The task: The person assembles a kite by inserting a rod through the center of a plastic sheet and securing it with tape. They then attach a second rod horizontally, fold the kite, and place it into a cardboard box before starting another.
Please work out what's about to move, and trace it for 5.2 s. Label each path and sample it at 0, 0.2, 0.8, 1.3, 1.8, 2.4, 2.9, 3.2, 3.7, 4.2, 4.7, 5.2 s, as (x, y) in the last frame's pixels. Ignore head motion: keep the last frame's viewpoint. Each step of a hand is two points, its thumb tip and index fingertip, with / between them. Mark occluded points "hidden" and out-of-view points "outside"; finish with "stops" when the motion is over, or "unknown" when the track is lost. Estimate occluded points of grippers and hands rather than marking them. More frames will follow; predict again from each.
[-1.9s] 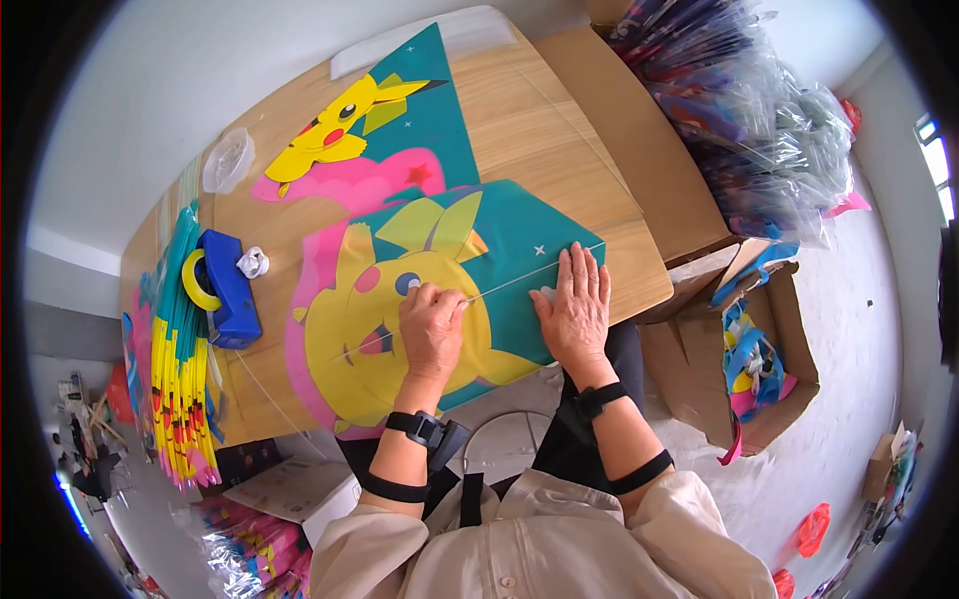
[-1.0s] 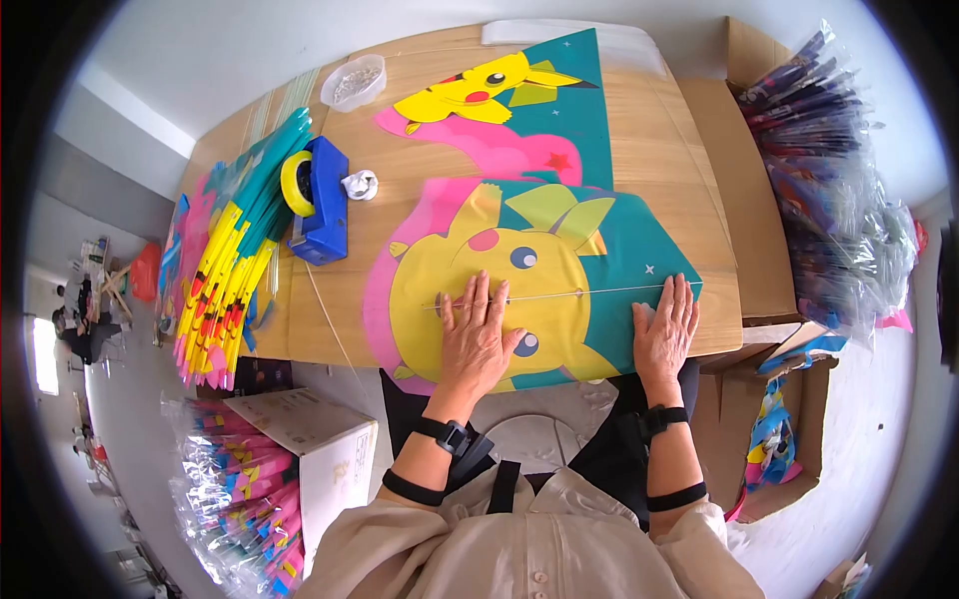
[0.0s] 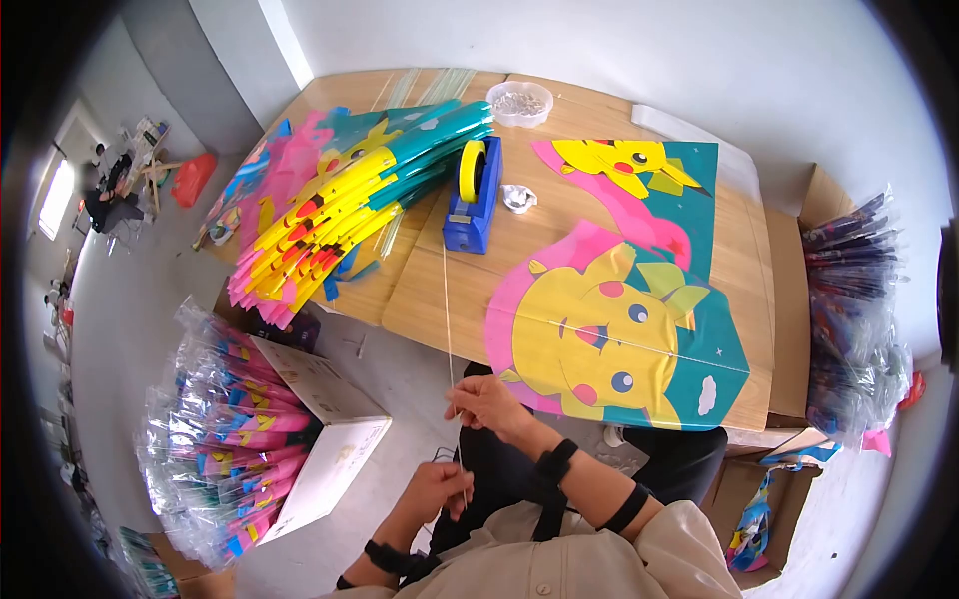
thin white rod: (448, 344) (450, 346) (456, 344) (454, 362) (450, 371) (438, 331) (447, 308) stops
long clear tape strip: hidden hidden hidden hidden hidden hidden hidden hidden hidden hidden (697, 394) (681, 353)
left hand: (469, 473)/(466, 491) (451, 493)/(450, 505) (438, 216)/(435, 211) (465, 189)/(464, 194) (421, 492)/(419, 497) (409, 517)/(407, 517) (408, 517)/(406, 516) (410, 524)/(407, 521) (401, 522)/(396, 521) (378, 515)/(378, 513) (440, 442)/(441, 441) (544, 317)/(541, 321)
right hand: (449, 394)/(448, 407) (439, 415)/(439, 427) (446, 406)/(447, 420) (446, 407)/(447, 419) (442, 404)/(442, 417) (436, 329)/(436, 342) (465, 238)/(463, 245) (461, 233)/(462, 238) (463, 230)/(464, 241) (493, 251)/(502, 254) (743, 380)/(748, 385) (754, 377)/(756, 380)

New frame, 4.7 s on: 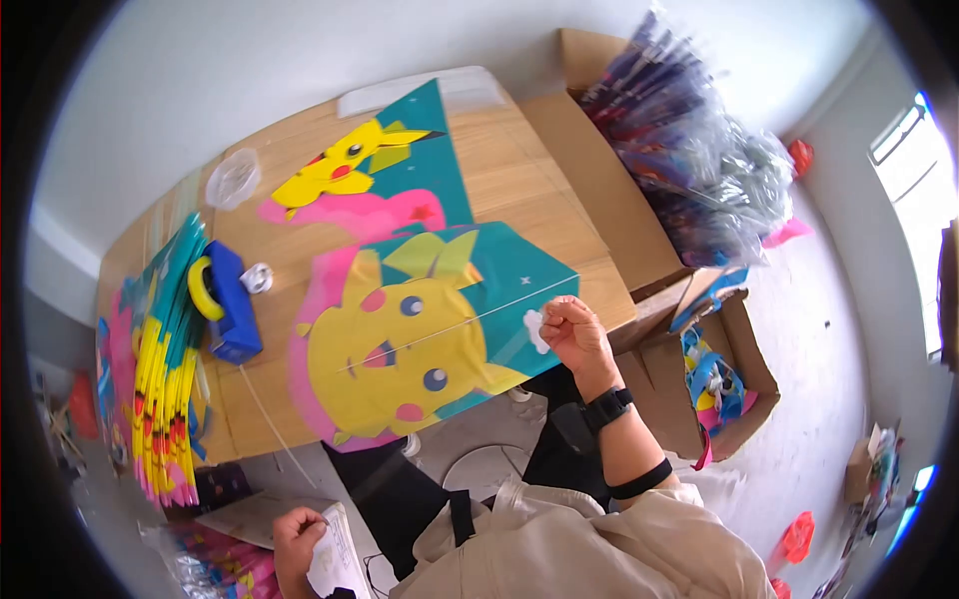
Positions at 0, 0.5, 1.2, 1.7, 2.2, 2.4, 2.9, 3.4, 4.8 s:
Pikachu plastic kite with center rod: (427, 329) (427, 329) (427, 329) (427, 329) (427, 329) (427, 329) (427, 329) (427, 329) (421, 304)
long clear tape strip: (502, 353) (472, 317) (472, 316) (455, 321) (454, 326) (454, 326) (455, 326) (482, 316) hidden
left hand: (321, 528)/(322, 527) (320, 378)/(319, 383) (325, 367)/(323, 370) (327, 366)/(325, 368) (333, 370)/(325, 368) (333, 371)/(324, 370) (335, 375)/(323, 373) (402, 370)/(376, 336) (579, 264)/(586, 254)
right hand: (554, 302)/(564, 303) (585, 277)/(590, 277) (585, 274)/(589, 275) (583, 274)/(587, 276) (582, 274)/(586, 276) (582, 274)/(586, 276) (582, 274)/(587, 277) (582, 273)/(587, 275) (591, 271)/(605, 269)

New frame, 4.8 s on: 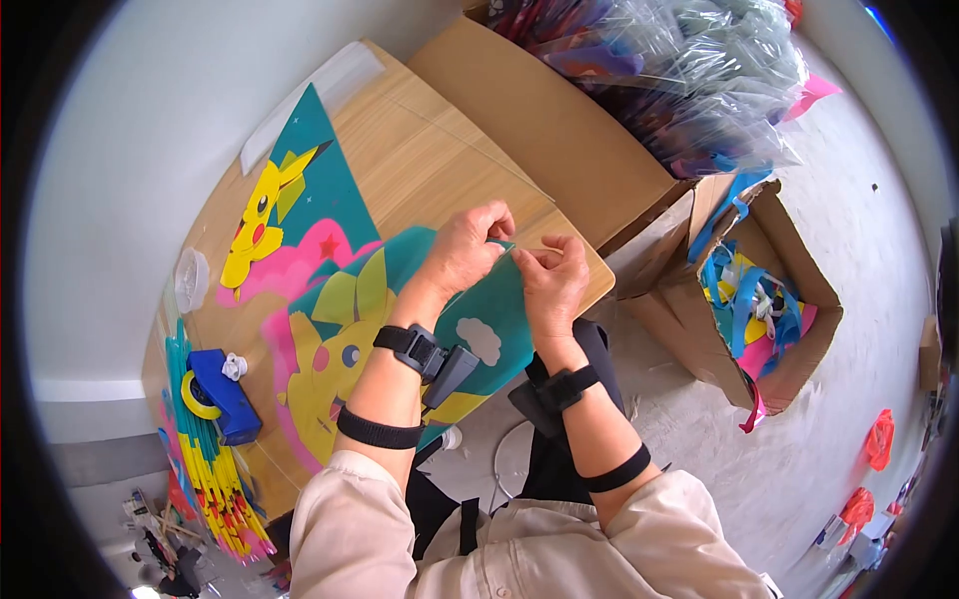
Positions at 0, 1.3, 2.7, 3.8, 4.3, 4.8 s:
Pikachu plastic kite with center rod: (375, 332) (400, 349) stops
left hand: (500, 248)/(508, 231) (280, 398)/(268, 387) unknown
right hand: (521, 252)/(544, 239) (505, 288)/(525, 255) (415, 402)/(395, 369) (413, 401)/(392, 372) (414, 401)/(393, 372) (417, 402)/(395, 348)

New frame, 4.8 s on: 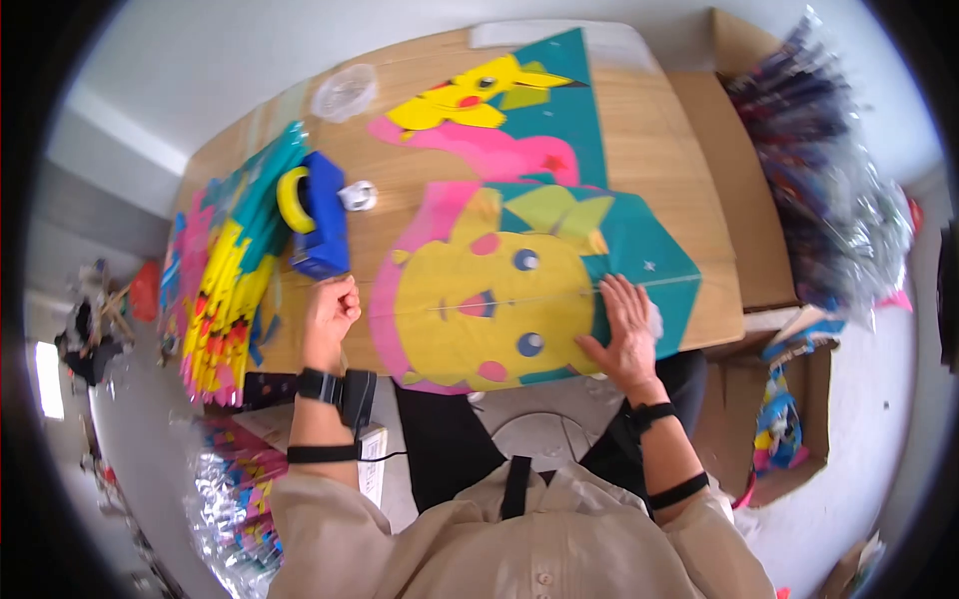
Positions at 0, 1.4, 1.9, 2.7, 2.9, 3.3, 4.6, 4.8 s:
Pikachu plastic kite with center rod: (524, 288) (524, 288) (524, 288) (524, 288) (524, 288) (531, 290) (526, 271) (511, 262)
left hand: (352, 276)/(348, 280) (577, 286)/(571, 283) (560, 306)/(545, 285) (539, 299)/(531, 285) (546, 357)/(536, 329) (570, 399)/(590, 367) (529, 278)/(529, 268) (366, 217)/(362, 220)
right hand: (584, 338)/(606, 284) (588, 338)/(606, 291) (583, 339)/(601, 288) (625, 339)/(657, 302) (671, 364)/(687, 349) (634, 399)/(622, 398) (688, 301)/(692, 310) (690, 296)/(689, 298)

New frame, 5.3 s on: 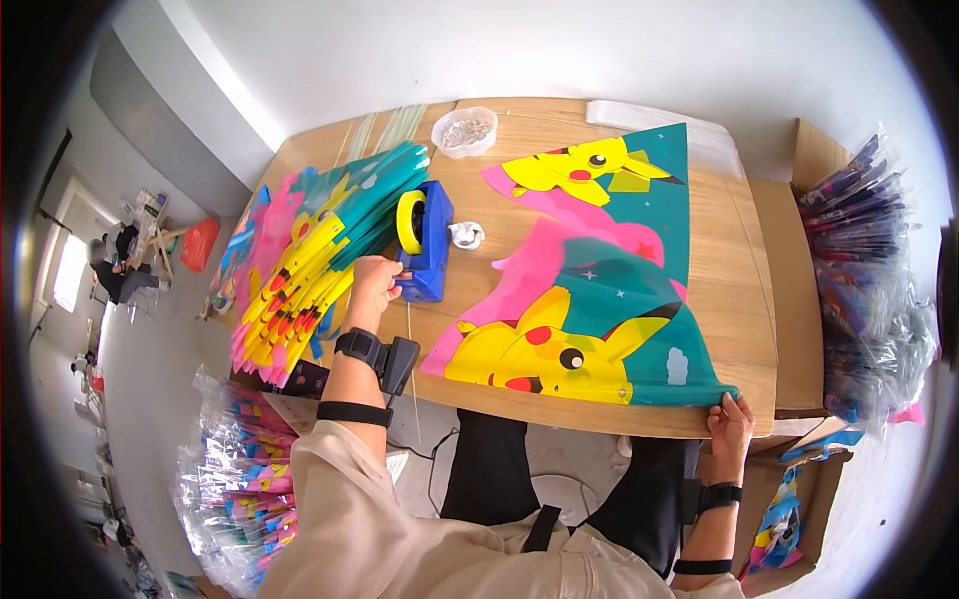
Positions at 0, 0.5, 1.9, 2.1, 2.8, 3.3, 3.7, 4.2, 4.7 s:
Pikachu plastic kite with center rod: (577, 329) (576, 328) (667, 354) (669, 354) (671, 353) (676, 345) (682, 369) (666, 391) (659, 409)
left hand: (400, 261)/(394, 265) (393, 284)/(390, 290) (747, 402)/(744, 402) (741, 402)/(741, 402) (756, 386)/(755, 375) (739, 409)/(736, 402) (702, 391)/(695, 368) (688, 474)/(697, 458) (752, 422)/(773, 397)
right hand: (726, 393)/(729, 392) (727, 394)/(729, 392) (744, 410)/(734, 408) (743, 411)/(735, 407) (737, 410)/(734, 414) (739, 409)/(736, 412) (742, 410)/(739, 410) (738, 424)/(729, 426) (737, 437)/(734, 428)

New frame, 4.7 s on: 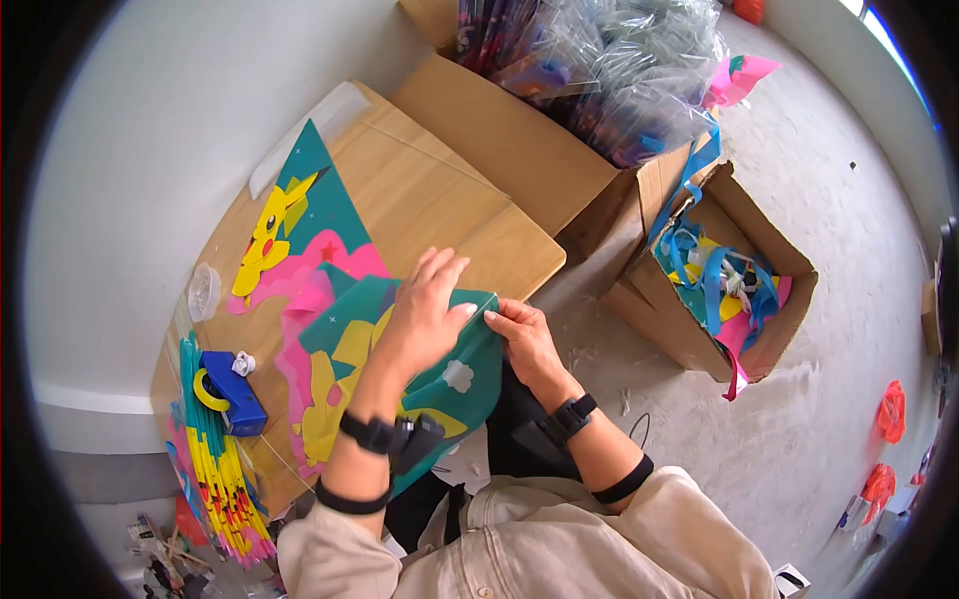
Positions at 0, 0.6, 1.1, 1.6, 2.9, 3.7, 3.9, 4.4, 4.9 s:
Pikachu plastic kite with center rod: (382, 367) (389, 366) (388, 367) (386, 366) (363, 386) (318, 421) (328, 419) (292, 453) (227, 417)
left hand: (457, 299)/(454, 259) (485, 307)/(479, 306) (483, 305)/(472, 304) (481, 305)/(477, 305) (441, 536)/(438, 527) (323, 444)/(315, 429) (293, 449)/(306, 436) (313, 475)/(300, 463) (187, 448)/(178, 430)
right hand: (487, 312)/(477, 308) (501, 286)/(497, 297) (494, 288)/(495, 302) (493, 296)/(500, 300) (508, 331)/(519, 342) (495, 394)/(503, 398) (495, 390)/(507, 397) (462, 397)/(483, 407) (489, 357)/(485, 374)

